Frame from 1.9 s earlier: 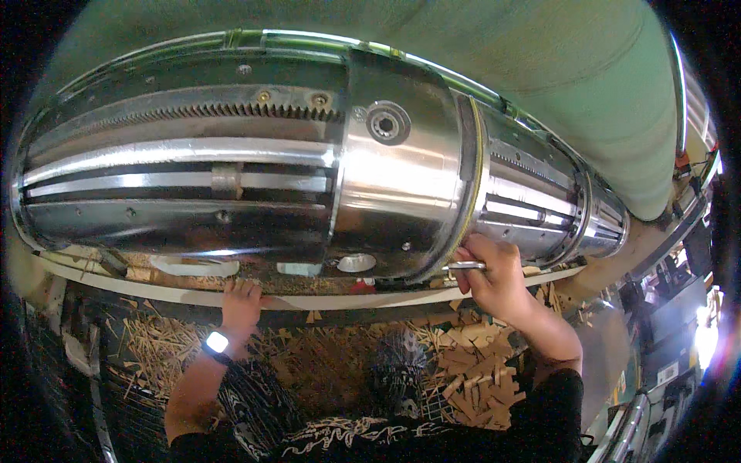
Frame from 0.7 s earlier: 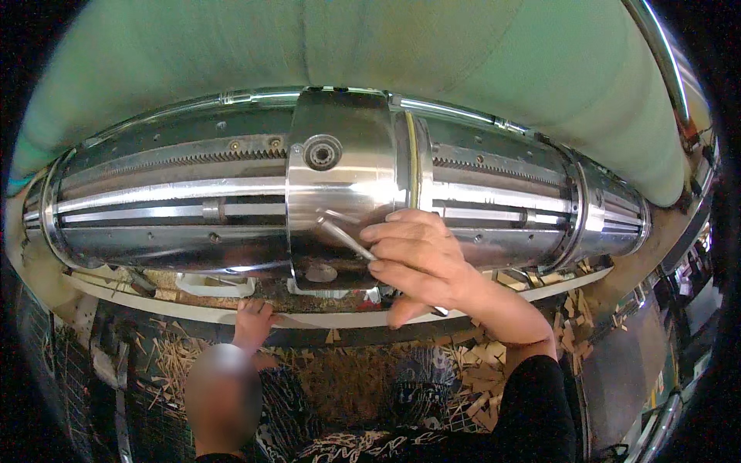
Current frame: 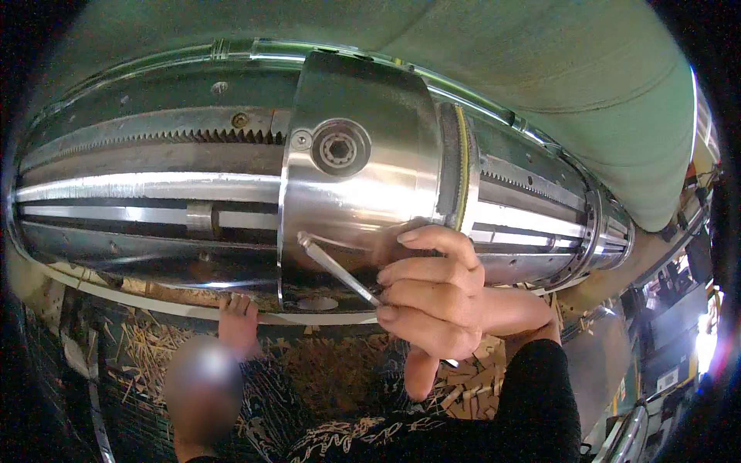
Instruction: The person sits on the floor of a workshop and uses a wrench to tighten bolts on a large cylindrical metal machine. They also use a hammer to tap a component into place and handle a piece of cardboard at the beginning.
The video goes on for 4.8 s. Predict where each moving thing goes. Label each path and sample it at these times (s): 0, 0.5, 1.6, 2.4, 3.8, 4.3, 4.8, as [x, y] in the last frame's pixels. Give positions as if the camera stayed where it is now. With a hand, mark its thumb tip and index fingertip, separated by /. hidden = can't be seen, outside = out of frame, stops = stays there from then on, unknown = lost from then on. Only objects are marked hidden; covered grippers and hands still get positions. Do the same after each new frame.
silver L-shaped hex key: [365, 295] [280, 289] [84, 303] [70, 303] [121, 338] [62, 274] [57, 254]
wide steel collar with yellow band: [370, 191] [304, 192] [73, 176] [60, 177] [99, 225] stops
left hand: [261, 314]/[255, 304] [264, 315]/[254, 309] [266, 307]/[258, 301] [266, 314]/[251, 291] [113, 352]/[110, 345] [62, 286]/[60, 281] [55, 264]/[55, 258]
right hand: [414, 405]/[387, 312] [331, 425]/[295, 308] [59, 304]/[48, 268] [45, 297]/[47, 268] [121, 351]/[125, 343] [158, 303]/[152, 289] [154, 308]/[155, 291]

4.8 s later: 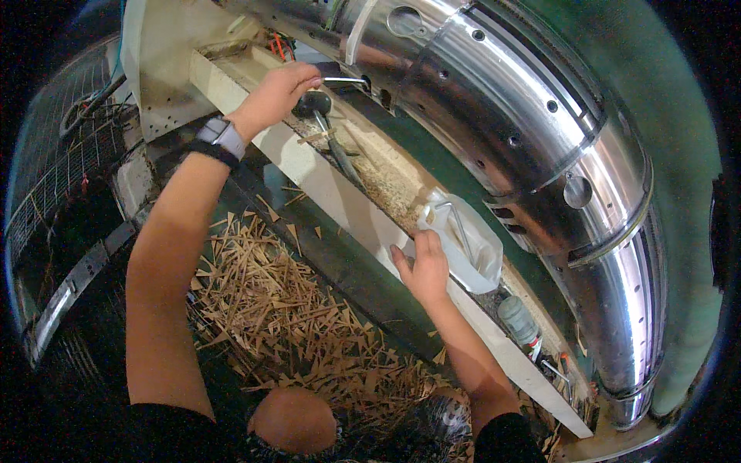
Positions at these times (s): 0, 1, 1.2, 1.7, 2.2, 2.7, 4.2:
silver L-shaped hex key: [333, 80] [335, 85] [338, 75] [342, 78] [350, 108] [342, 128] [332, 70]
left hand: [318, 82]/[317, 78] [315, 93]/[314, 88] [317, 76]/[320, 71] [336, 81]/[316, 82] [353, 116]/[344, 131] [348, 144]/[346, 144] [370, 75]/[361, 72]

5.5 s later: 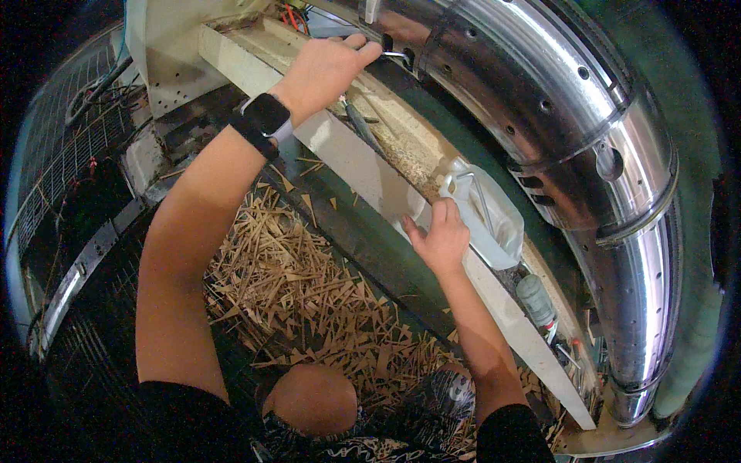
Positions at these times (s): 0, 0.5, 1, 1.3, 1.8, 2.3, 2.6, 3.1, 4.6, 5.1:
silver L-shaped hex key: [384, 53] [387, 61] [390, 68] [383, 74] [381, 70] [377, 69] [371, 69] [376, 73] [428, 101] [418, 120]
left hand: [352, 62]/[369, 52] [358, 77]/[367, 65] [365, 86]/[367, 79] [376, 87]/[361, 88] [384, 76]/[360, 90] [381, 75]/[360, 87] [376, 74]/[354, 93] [380, 69]/[359, 91] [427, 77]/[429, 83] [415, 101]/[412, 114]
right hand: [408, 217]/[435, 208] [407, 217]/[434, 206] [404, 167]/[409, 158] [373, 82]/[343, 70] [366, 81]/[335, 75] [357, 80]/[331, 75] [354, 80]/[329, 76] [364, 87]/[325, 91] [490, 272]/[506, 252] [485, 273]/[500, 253]

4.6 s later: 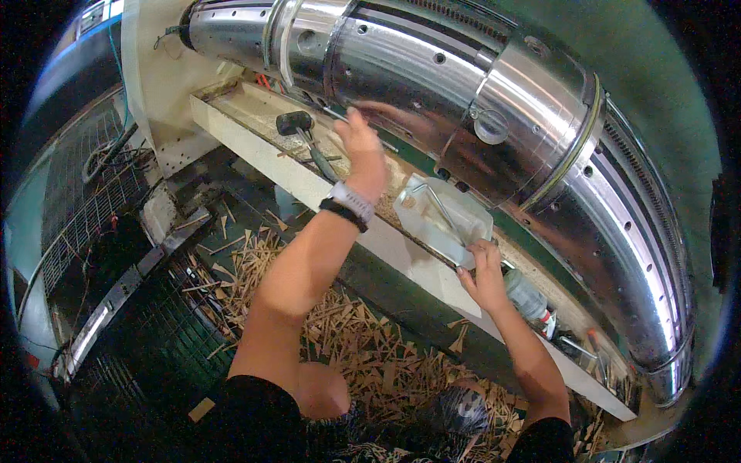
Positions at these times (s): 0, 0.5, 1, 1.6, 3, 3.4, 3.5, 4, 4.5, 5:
silver L-shaped hex key: [361, 130] [351, 148] [310, 111] [315, 102] [290, 89] [301, 99] [301, 98] [299, 98] hidden hidden
left hand: [353, 111]/[361, 114] [343, 134]/[345, 144] [294, 126]/[299, 119] [295, 110]/[300, 104] [299, 107]/[302, 104] [302, 98]/[307, 90] [303, 96]/[304, 85] [319, 108]/[305, 63] [312, 79]/[312, 85] [282, 53]/[303, 71]

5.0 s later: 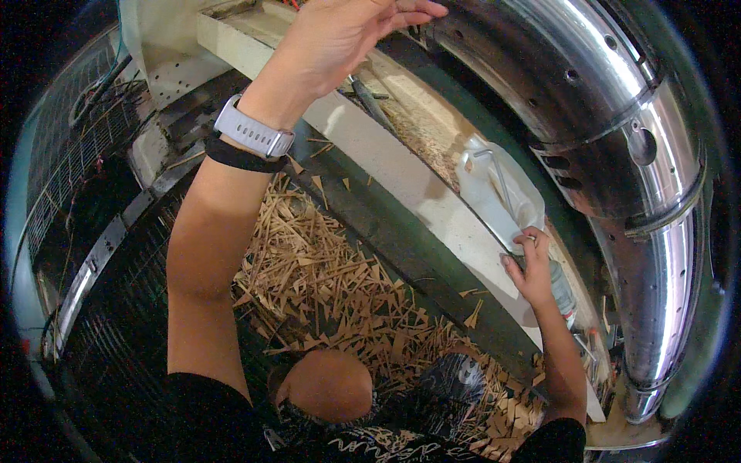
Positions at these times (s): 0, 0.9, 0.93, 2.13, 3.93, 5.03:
left hand: outside outside outside outside [419, 168]/[409, 160] [397, 160]/[391, 151]

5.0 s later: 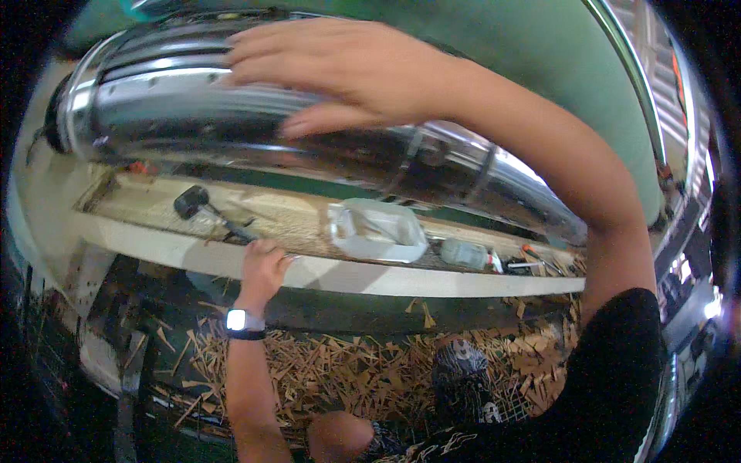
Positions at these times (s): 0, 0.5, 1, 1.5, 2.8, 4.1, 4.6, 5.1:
silver L-shaped hex key: [287, 259] [285, 260] [302, 262] [303, 260] [315, 261] [99, 201] [94, 171] [98, 166]
wide steel collar with yellow band: [449, 162] [449, 162] [442, 142] [407, 131] [124, 100] [143, 96] stops
left hand: [290, 261]/[282, 257] [285, 264]/[277, 260] [299, 270]/[289, 268] [302, 260]/[291, 260] [314, 262]/[306, 258] [104, 204]/[104, 208] [97, 174]/[94, 171] [100, 171]/[95, 165]
right hand: [290, 131]/[241, 75] [484, 111]/[490, 67] [549, 102]/[515, 55] [486, 49]/[451, 25] [117, 46]/[134, 20] [246, 95]/[218, 56] [244, 93]/[215, 55] [238, 95]/[215, 54]

